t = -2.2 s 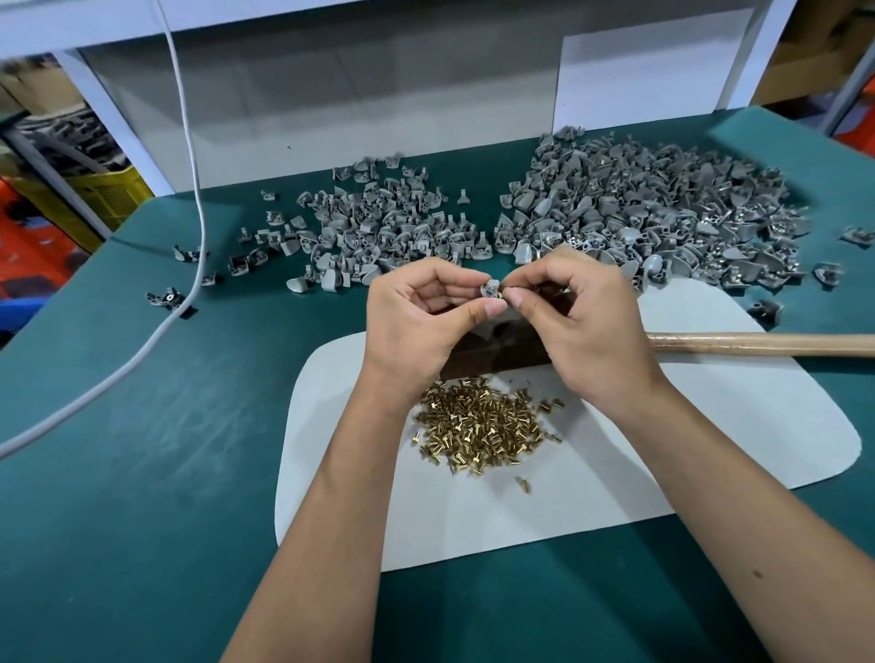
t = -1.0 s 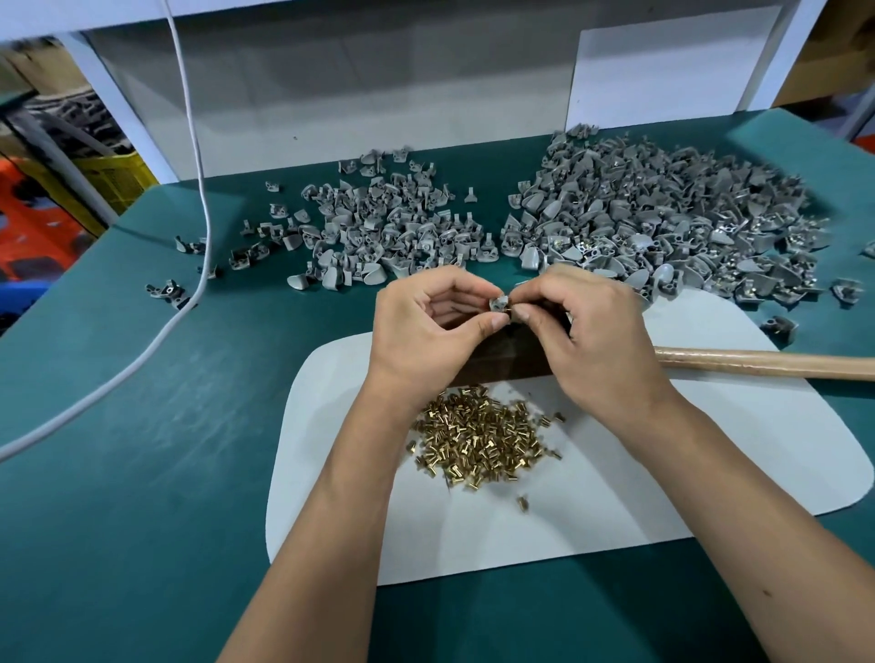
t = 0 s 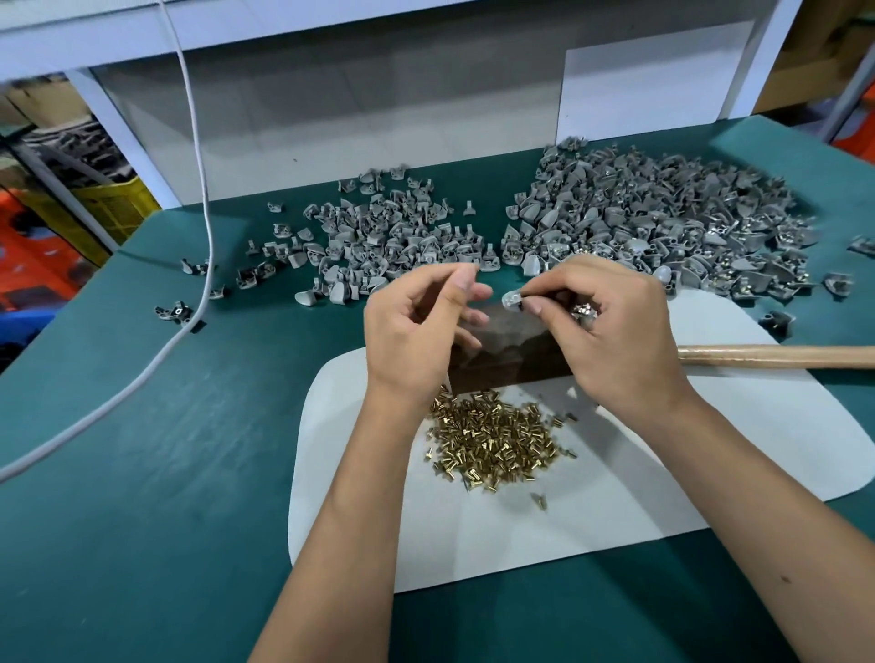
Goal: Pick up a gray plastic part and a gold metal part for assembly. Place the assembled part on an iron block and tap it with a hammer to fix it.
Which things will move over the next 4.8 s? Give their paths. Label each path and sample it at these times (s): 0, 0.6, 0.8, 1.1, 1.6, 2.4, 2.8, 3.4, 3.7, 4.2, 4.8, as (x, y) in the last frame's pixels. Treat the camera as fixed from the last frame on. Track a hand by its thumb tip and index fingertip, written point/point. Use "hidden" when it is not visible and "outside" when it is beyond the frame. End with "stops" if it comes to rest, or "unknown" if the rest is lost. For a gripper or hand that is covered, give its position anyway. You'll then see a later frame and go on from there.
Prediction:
hammer with wooden handle: (719, 355) (719, 355) (719, 355) (719, 355) (719, 355) (744, 341) (731, 338) (732, 346) (738, 354) (745, 343) (736, 336)
small gray plastic part: (513, 301) (512, 295) (519, 296) (527, 297) (521, 305) (522, 326) (521, 330) (520, 328) (520, 329) (521, 323) (525, 325)
bunch of small shiny metal clips: (584, 313) (582, 301) (586, 310) hidden hidden hidden hidden hidden hidden hidden (661, 320)
left hand: (463, 278)/(476, 277) (511, 317)/(504, 289) (517, 316)/(512, 291) (520, 316)/(517, 293) (526, 326)/(519, 296) (508, 330)/(504, 323) (511, 332)/(507, 328) (509, 335)/(503, 329) (509, 334)/(505, 328) (507, 331)/(503, 326) (507, 322)/(511, 326)
right hand: (532, 301)/(528, 292) (528, 297)/(521, 286) (533, 293)/(526, 289) (536, 297)/(532, 293) (549, 287)/(540, 301) (573, 277)/(587, 299) (549, 282)/(567, 298) (541, 284)/(552, 285) (544, 280)/(557, 290) (553, 252)/(561, 258) (628, 347)/(636, 345)

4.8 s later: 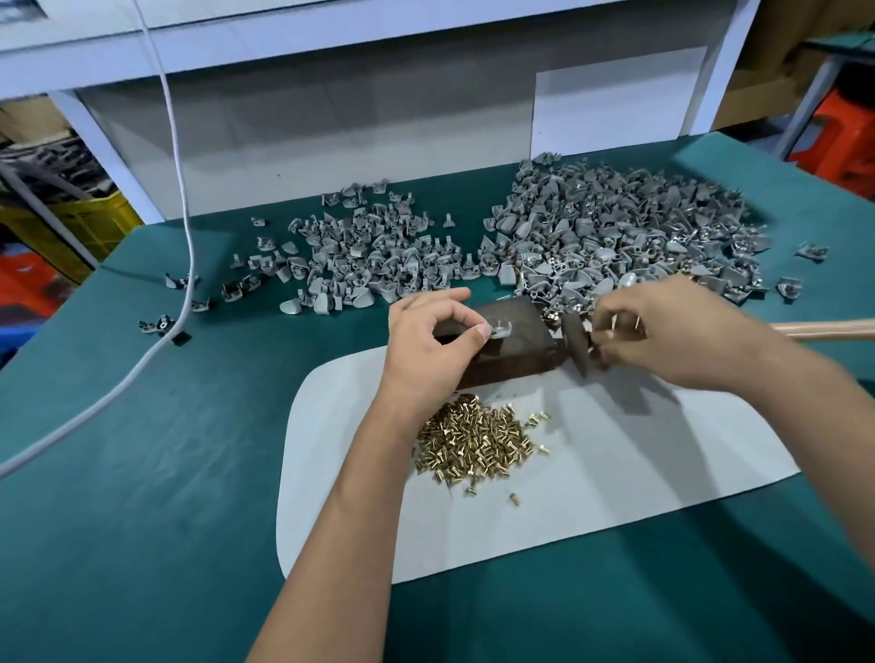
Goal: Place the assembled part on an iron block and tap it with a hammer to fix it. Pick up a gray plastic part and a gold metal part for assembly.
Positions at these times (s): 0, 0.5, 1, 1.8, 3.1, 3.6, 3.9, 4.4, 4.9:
hammer with wooden handle: (690, 335) (675, 356) stops
small gray plastic part: (500, 329) (499, 328) (545, 261) hidden hidden hidden hidden hidden hidden
small gray plastic part: hidden hidden hidden (386, 280) (451, 282) (489, 308) (491, 314) (496, 308) (477, 305)
bunch of small shiny metal clips: (625, 323) (547, 315) hidden hidden (543, 303) (547, 316) (544, 316) (540, 313) (546, 319)
left hand: (484, 327)/(487, 331) (481, 326)/(486, 331) (391, 288)/(407, 301) (385, 290)/(379, 277) (454, 298)/(448, 265) (486, 322)/(485, 299) (489, 325)/(491, 301) (485, 322)/(490, 304) (491, 328)/(477, 301)
right hand: (597, 349)/(603, 347) (498, 341)/(491, 314) (537, 277)/(538, 252) (390, 296)/(383, 291) (482, 306)/(482, 295) (499, 305)/(507, 279) (502, 312)/(506, 287) (512, 310)/(514, 287) (499, 313)/(507, 285)

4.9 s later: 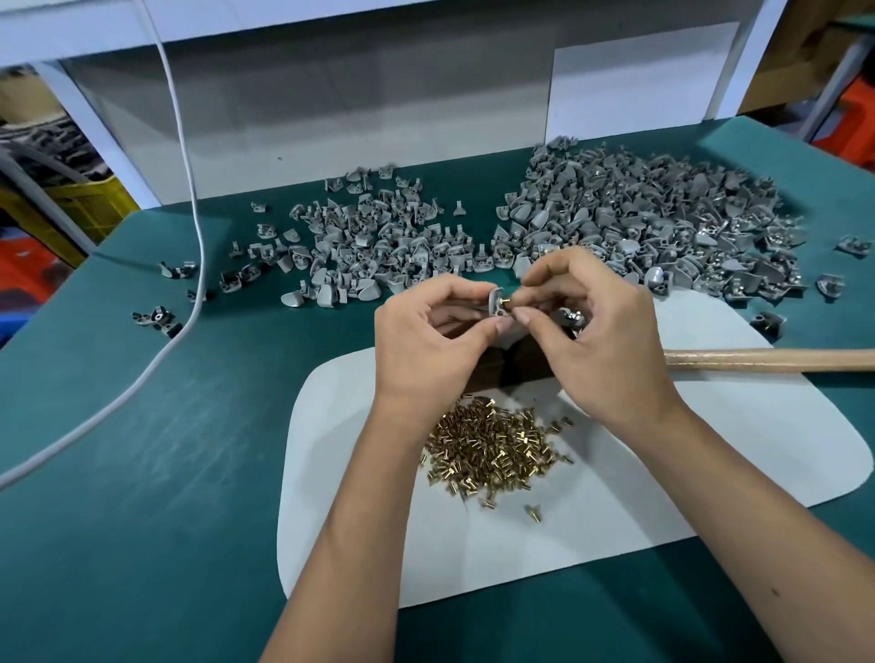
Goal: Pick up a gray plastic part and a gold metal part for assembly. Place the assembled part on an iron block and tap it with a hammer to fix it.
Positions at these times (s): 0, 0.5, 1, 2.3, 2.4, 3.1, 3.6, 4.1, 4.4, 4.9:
hammer with wooden handle: (708, 360) (708, 360) (708, 360) (731, 361) (741, 336) (750, 346) (741, 357) (747, 336) (753, 334) (769, 316)
small gray plastic part: (495, 302) (504, 297) (501, 302) (513, 328) (514, 327) (508, 331) (512, 331) (512, 324) stops
left hand: (510, 327)/(495, 297) (509, 311)/(501, 283) (509, 328)/(501, 296) (501, 332)/(498, 318) (501, 334)/(500, 325) (501, 336)/(502, 328) (501, 337)/(502, 329) (500, 334)/(501, 325) stops
right hand: (519, 311)/(529, 281) (527, 299)/(523, 290) (522, 305)/(519, 302) (629, 366)/(630, 358) (636, 338)/(633, 339) (539, 276)/(560, 297) (531, 271)/(551, 289) (550, 241)/(563, 262) stops

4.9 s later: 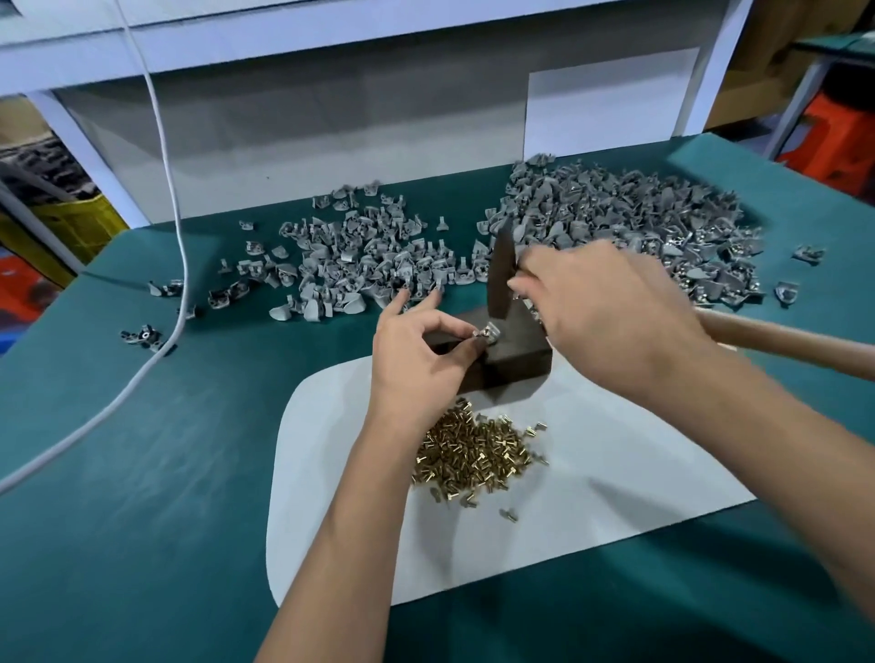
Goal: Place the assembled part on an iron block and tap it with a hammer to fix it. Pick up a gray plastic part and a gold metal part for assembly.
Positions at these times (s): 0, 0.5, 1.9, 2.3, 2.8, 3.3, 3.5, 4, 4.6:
hammer with wooden handle: (700, 324) (707, 330) (666, 354) stops
small gray plastic part: hidden hidden hidden hidden hidden hidden hidden (394, 282) (367, 302)
left hand: (477, 341)/(480, 331) (474, 336)/(480, 331) (399, 293)/(414, 310) (398, 295)/(414, 310) (398, 294)/(417, 311) (399, 297)/(417, 312) (398, 297)/(415, 310) (392, 290)/(385, 278) (362, 310)/(361, 306)
right hand: (518, 261)/(531, 279) (554, 302)/(564, 307) (484, 280)/(472, 251) (493, 283)/(491, 268) (504, 243)/(505, 224) (479, 257)/(485, 245) (471, 262)/(459, 244) (398, 289)/(401, 283) (397, 441)/(407, 417)

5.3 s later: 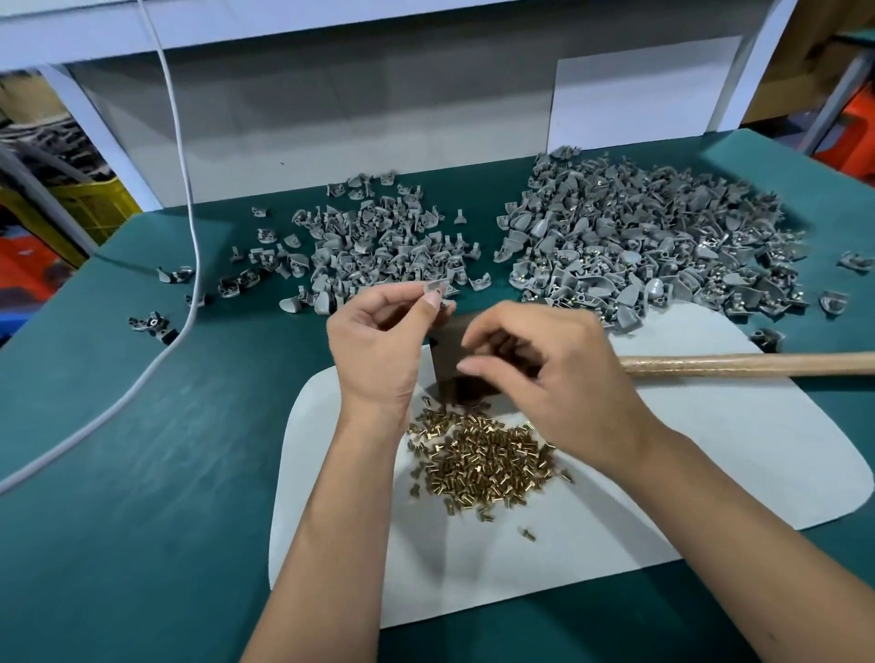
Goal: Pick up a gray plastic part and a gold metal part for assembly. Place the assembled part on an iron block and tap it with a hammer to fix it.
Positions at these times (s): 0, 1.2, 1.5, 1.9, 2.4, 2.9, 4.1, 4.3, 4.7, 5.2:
hammer with wooden handle: (704, 365) (704, 365) (704, 365) (704, 365) (704, 365) (704, 365) (712, 363) (719, 365) (739, 336) (717, 369)
small gray plastic part: (439, 288) (516, 326) (511, 322) (496, 321) (498, 319) (495, 313) (508, 337) (509, 335) stops
left hand: (435, 301)/(431, 290) (499, 335)/(506, 317) (497, 332)/(504, 313) (507, 344)/(498, 306) (507, 341)/(500, 306) (499, 337)/(495, 300) (490, 341)/(491, 326) (498, 340)/(494, 334) (495, 337)/(492, 338) (498, 346)/(496, 339)
right hand: (467, 356)/(471, 348) (527, 325)/(541, 300) (523, 321)/(538, 310) (515, 321)/(519, 304) (518, 312)/(512, 301) (519, 317)/(514, 315) (616, 378)/(620, 365) (624, 377)/(629, 366) (625, 321)/(633, 328) (521, 320)/(513, 321)

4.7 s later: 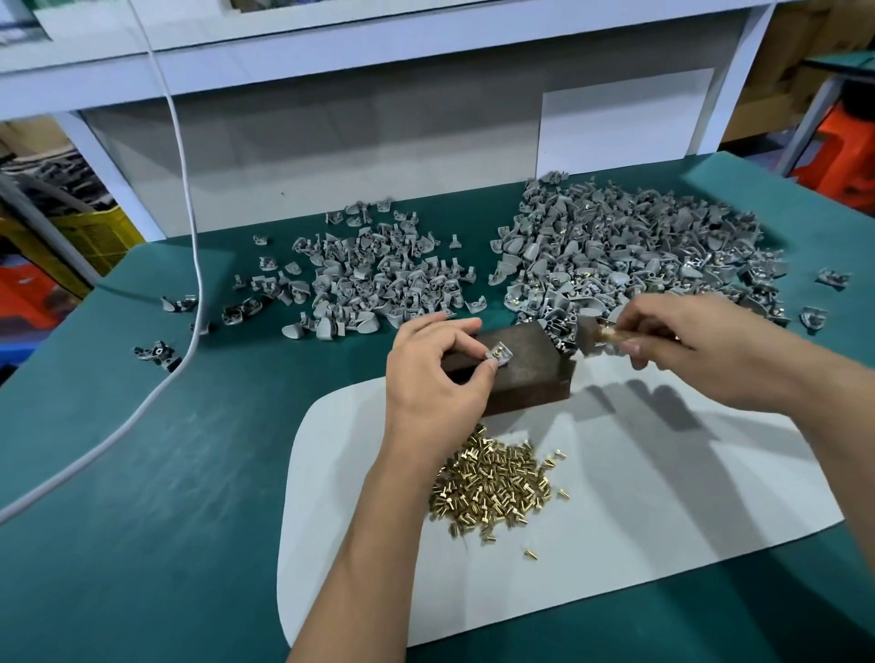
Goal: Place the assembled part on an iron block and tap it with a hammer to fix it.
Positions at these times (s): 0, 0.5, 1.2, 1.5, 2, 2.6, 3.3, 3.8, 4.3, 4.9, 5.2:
hammer with wooden handle: (718, 355) (699, 387) (699, 387) (699, 387) (699, 387) (692, 387) (714, 348) (705, 366) (702, 346) stops
left hand: (491, 360)/(488, 361) (494, 368)/(492, 362) (511, 360)/(494, 321) (511, 362)/(488, 322) (516, 370)/(497, 336) (491, 358)/(489, 351) (488, 365)/(486, 360) stops
right hand: (614, 341)/(622, 348) (515, 343)/(508, 345) (519, 333)/(512, 336) (516, 331)/(511, 334) (521, 345)/(516, 349) (606, 401)/(603, 380) (533, 308)/(547, 324) (525, 295)/(528, 304) (516, 299)/(533, 309) (517, 294)/(531, 305) (518, 292)/(530, 299)

